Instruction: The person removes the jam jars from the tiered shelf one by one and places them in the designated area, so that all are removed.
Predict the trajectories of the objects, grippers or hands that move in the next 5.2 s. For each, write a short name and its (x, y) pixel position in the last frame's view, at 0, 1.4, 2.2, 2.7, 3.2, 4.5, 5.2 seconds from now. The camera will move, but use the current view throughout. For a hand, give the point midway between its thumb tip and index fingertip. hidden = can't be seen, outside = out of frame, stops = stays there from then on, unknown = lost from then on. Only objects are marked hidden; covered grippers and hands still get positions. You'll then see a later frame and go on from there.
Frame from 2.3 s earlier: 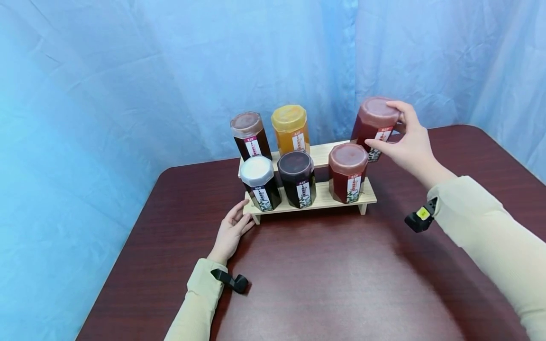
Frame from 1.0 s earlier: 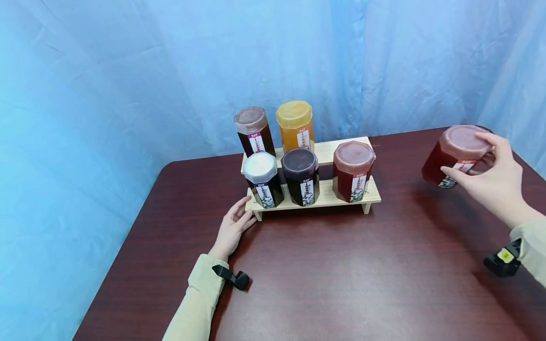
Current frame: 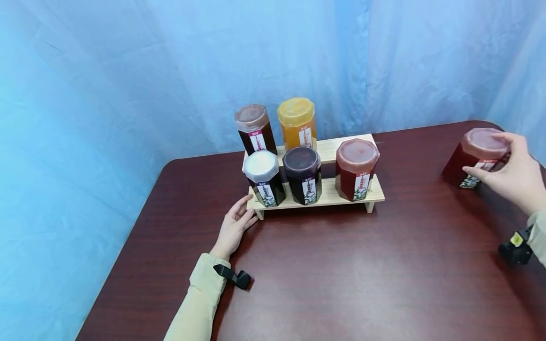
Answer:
right hand: (484, 150) (489, 146) (486, 142) (476, 142) (448, 148) (386, 130) (356, 116)

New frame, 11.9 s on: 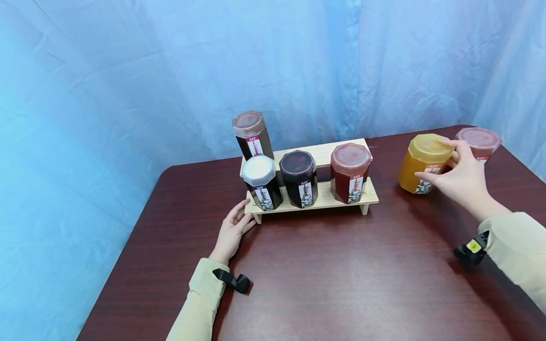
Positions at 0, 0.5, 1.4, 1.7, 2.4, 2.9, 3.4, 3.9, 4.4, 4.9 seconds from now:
right hand: (430, 155) (429, 160) (428, 157) (429, 154) (431, 152) (431, 153) (442, 158) (424, 154) (401, 137) (371, 126)

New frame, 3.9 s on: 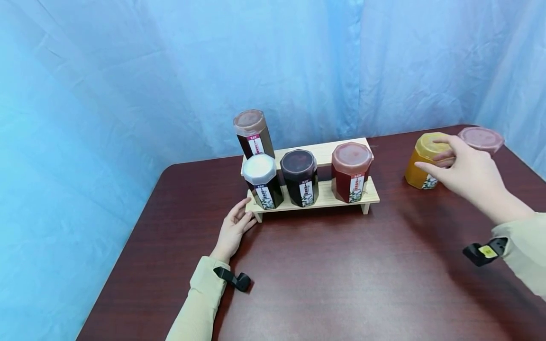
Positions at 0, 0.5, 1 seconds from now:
right hand: (426, 154) (402, 137) (372, 125)

